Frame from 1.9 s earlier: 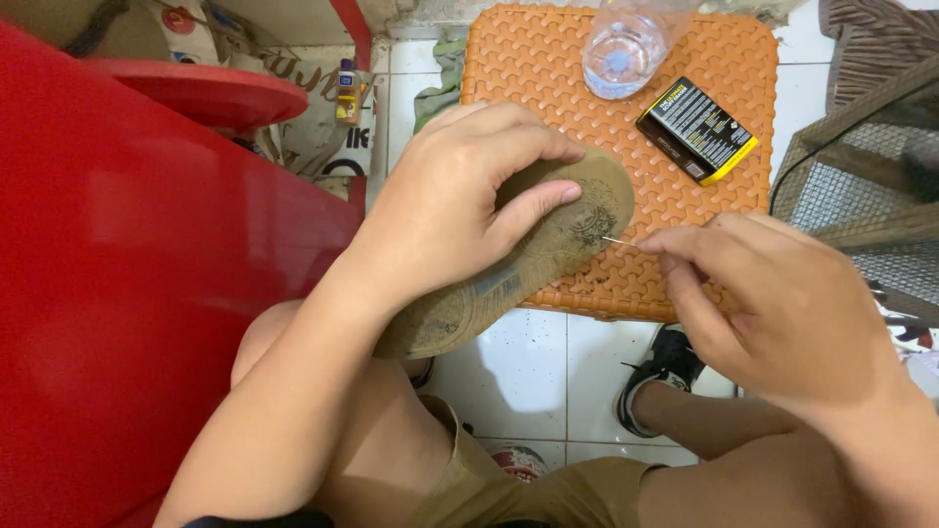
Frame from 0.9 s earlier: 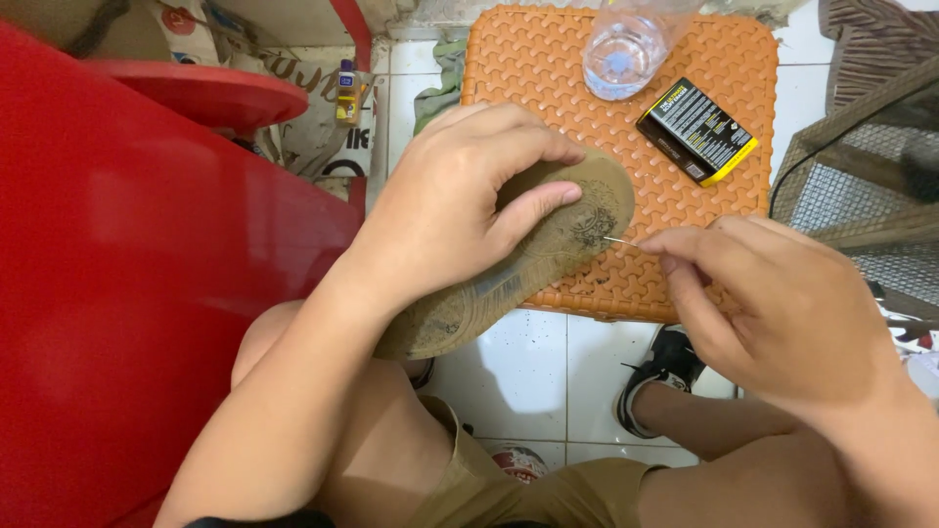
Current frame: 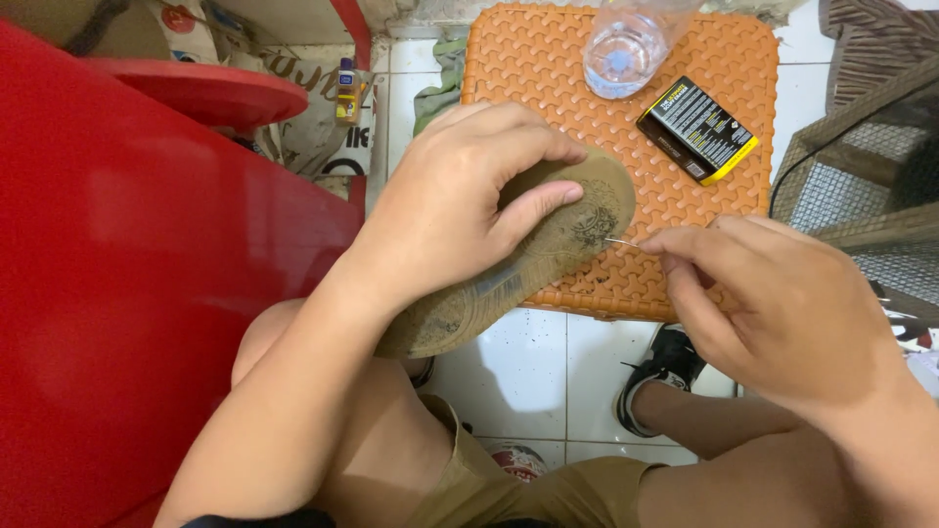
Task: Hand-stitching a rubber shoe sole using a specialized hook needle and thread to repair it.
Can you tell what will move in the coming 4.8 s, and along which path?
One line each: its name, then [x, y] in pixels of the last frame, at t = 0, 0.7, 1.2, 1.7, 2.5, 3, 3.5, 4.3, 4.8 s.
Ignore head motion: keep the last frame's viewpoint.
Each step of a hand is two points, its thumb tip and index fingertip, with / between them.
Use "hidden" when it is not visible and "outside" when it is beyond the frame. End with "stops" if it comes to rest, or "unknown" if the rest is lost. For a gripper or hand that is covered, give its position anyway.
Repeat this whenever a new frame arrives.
thin metal hook pick: [653, 249] [676, 253] [671, 247] [642, 250] [644, 252] [647, 251] [666, 246] [641, 248] [637, 253]
left hand: [578, 186]/[575, 160] [631, 272]/[631, 219] [573, 163]/[524, 179] [568, 178]/[571, 157] [569, 180]/[567, 159] [569, 178]/[569, 159] [574, 176]/[575, 160] [555, 147]/[569, 133] [579, 188]/[576, 154]
right hand: [679, 260]/[652, 245] [677, 258]/[656, 248] [678, 257]/[655, 243] [659, 261]/[634, 248] [663, 261]/[636, 242] [670, 260]/[638, 242] [678, 253]/[657, 245] [664, 263]/[634, 243] [657, 265]/[630, 247]

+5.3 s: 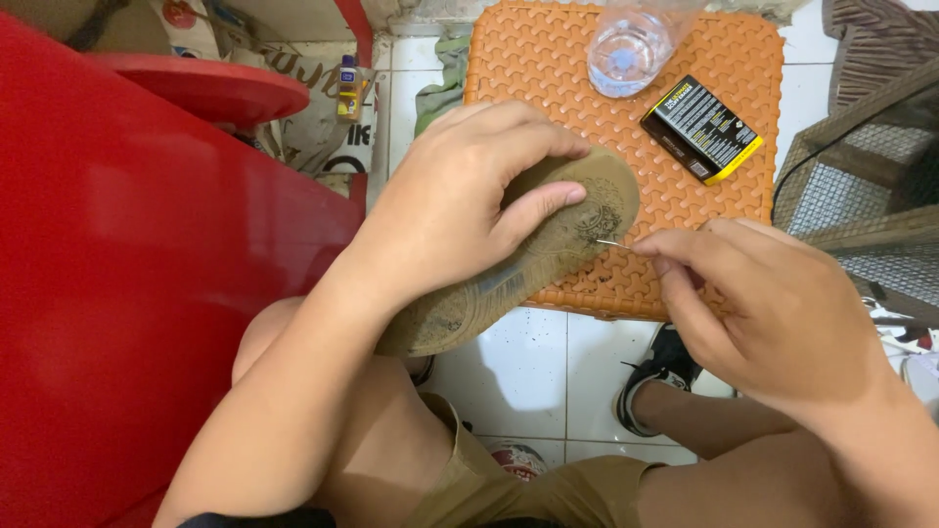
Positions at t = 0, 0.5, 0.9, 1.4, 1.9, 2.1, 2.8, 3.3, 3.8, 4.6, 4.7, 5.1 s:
tan suede sneaker with rubber sole: [509, 264] [509, 263] [510, 263] [509, 263] [510, 263] [509, 263] [509, 263] [516, 265] [513, 264] [511, 247] [512, 243] [443, 95]
thin metal hook pick: [646, 254] [644, 257] [641, 253] [649, 256] [648, 255] [649, 258] [652, 265] [690, 244] [690, 231] [689, 237] [702, 233] [761, 216]
left hand: [582, 190]/[583, 153] [581, 189]/[581, 152] [583, 187]/[580, 152] [583, 190]/[579, 156] [584, 189]/[581, 154] [583, 190]/[580, 155] [582, 188]/[582, 151] [606, 210]/[602, 199] [587, 228]/[580, 140] [552, 294]/[529, 115] [549, 293]/[520, 173] [431, 59]/outside
right hand: [672, 264]/[645, 250] [668, 265]/[638, 252] [662, 264]/[634, 250] [674, 265]/[646, 249] [673, 261]/[646, 251] [669, 259]/[640, 250] [675, 264]/[650, 260] [699, 250]/[675, 238] [697, 245]/[678, 222] [701, 246]/[676, 230] [710, 240]/[686, 223] [766, 215]/[743, 201]

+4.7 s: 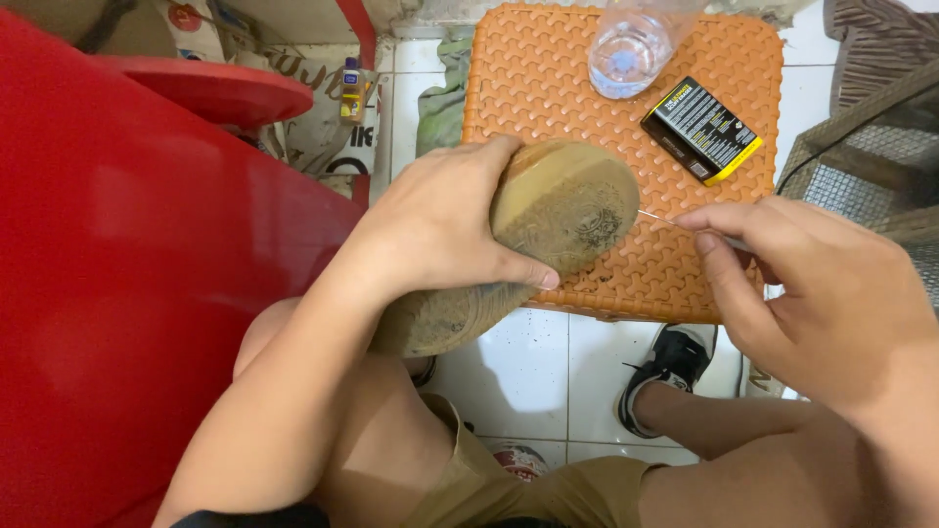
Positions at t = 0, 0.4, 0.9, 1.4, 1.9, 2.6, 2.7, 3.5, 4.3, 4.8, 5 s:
tan suede sneaker with rubber sole: [514, 242] [446, 95] [436, 140] [462, 135] [450, 174] [438, 172] [443, 174] [484, 231] [466, 233] stops
thin metal hook pick: [701, 232] [759, 214] [767, 211] [755, 208] [729, 226] [813, 206] [785, 216] [664, 250] [631, 252] stops
left hand: [550, 291]/[522, 173] [434, 60]/outside [470, 95]/[504, 51] [440, 210]/[454, 15] [485, 241]/[477, 81] [465, 259]/[457, 52] [469, 262]/[465, 50] [509, 250]/[547, 139] [532, 224]/[554, 159] stops
right hand: [709, 239]/[686, 222] [765, 214]/[742, 200] [772, 211]/[747, 194] [757, 206]/[737, 187] [731, 230]/[706, 207] [824, 219]/[790, 180] [793, 226]/[763, 188] [669, 264]/[657, 237] [639, 270]/[625, 243] stops

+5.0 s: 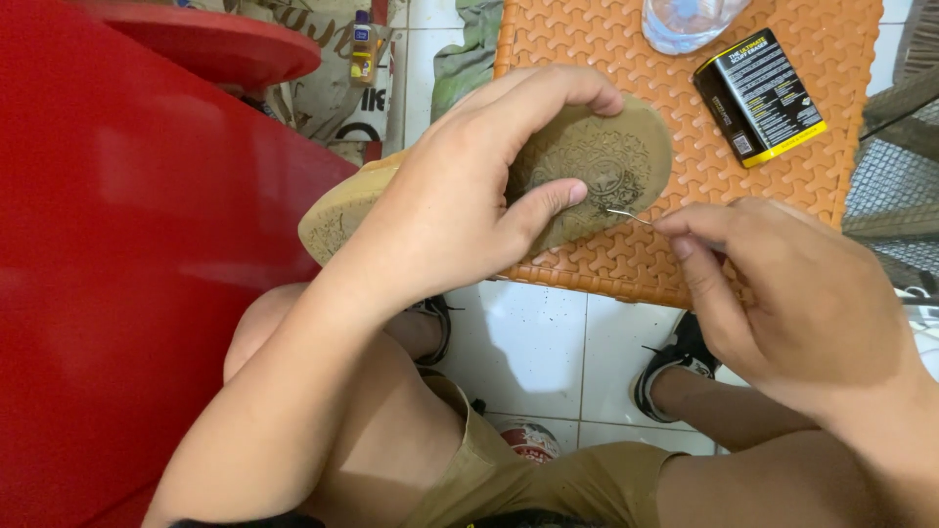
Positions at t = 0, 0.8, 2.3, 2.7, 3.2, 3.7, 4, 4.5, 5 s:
thin metal hook pick: [675, 232] [702, 236] [697, 246] [658, 262] [658, 257] [654, 259] [656, 257] [653, 269] [653, 277]
left hand: [574, 190]/[610, 107] [632, 217]/[631, 212] [608, 178]/[633, 171] [610, 155]/[624, 167] [628, 195]/[633, 161] [622, 162]/[612, 206] [628, 190]/[604, 206] [633, 181]/[594, 218] [623, 170]/[607, 202]
right hand: [685, 251]/[669, 222] [705, 243]/[690, 221] [705, 262]/[687, 236] [665, 280]/[638, 250] [667, 275]/[641, 245] [661, 279]/[636, 248] [663, 277]/[638, 247] [661, 282]/[634, 259] [660, 288]/[633, 266]

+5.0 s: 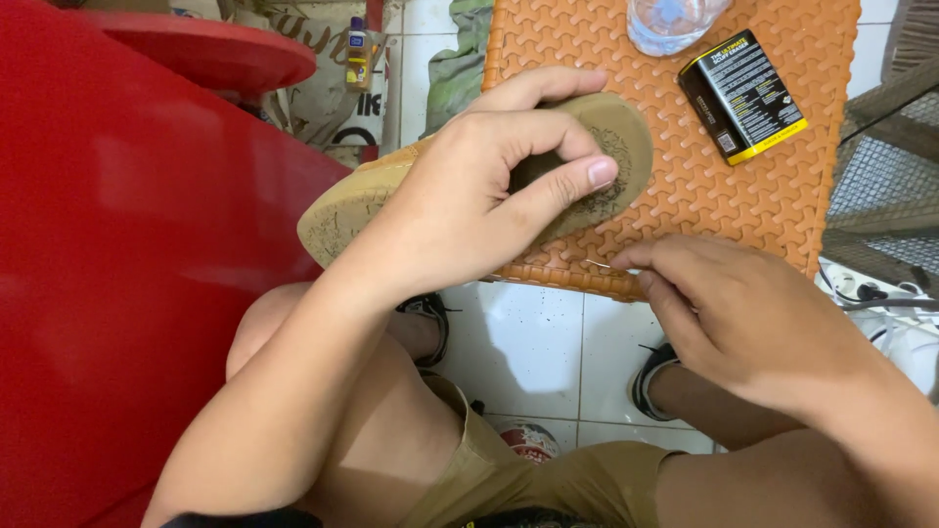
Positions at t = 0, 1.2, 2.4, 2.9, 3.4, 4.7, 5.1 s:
thin metal hook pick: [641, 273] [709, 228] [679, 213] stops
left hand: [604, 167]/[590, 198] [613, 224]/[612, 225] outside outside/[405, 3] outside/[385, 83] [531, 10]/[486, 85] [527, 37]/[566, 37]
right hand: [648, 283]/[622, 263] [716, 241]/[697, 216] [689, 233]/[663, 198] [689, 230]/[662, 195] stops

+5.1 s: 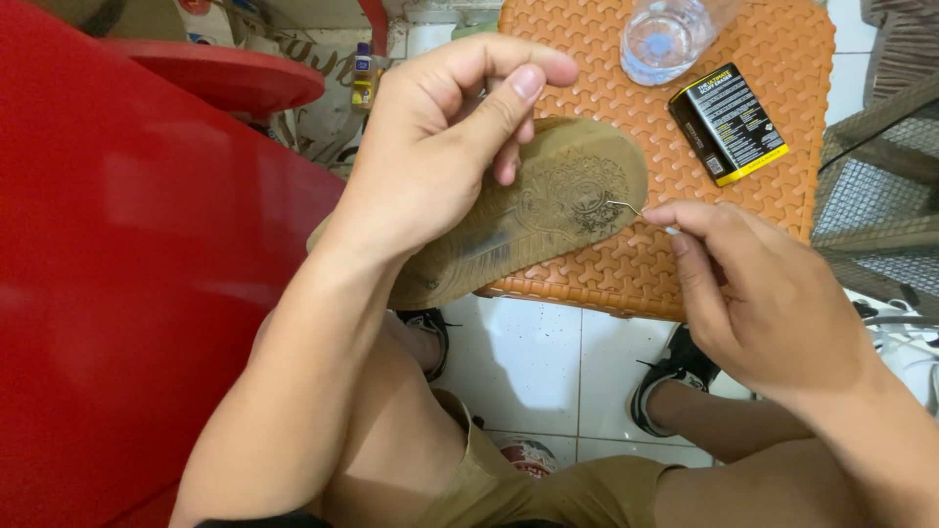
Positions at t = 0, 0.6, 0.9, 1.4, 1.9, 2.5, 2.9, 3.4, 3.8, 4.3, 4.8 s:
thin metal hook pick: [672, 230] [683, 224] [689, 228] [686, 224] [685, 227] [681, 229] [689, 232] stops
left hand: [536, 75]/[571, 75] [583, 181]/[592, 111] [573, 163]/[596, 114] [574, 157]/[588, 124] stops
right hand: [682, 245]/[656, 216] [698, 242]/[668, 212] [708, 240]/[674, 214] [702, 240]/[675, 212] [703, 243]/[672, 215] [698, 248]/[665, 219] [700, 244]/[676, 220] [708, 242]/[676, 222] [704, 240]/[674, 219] [703, 242]/[676, 222] [706, 241]/[679, 225]

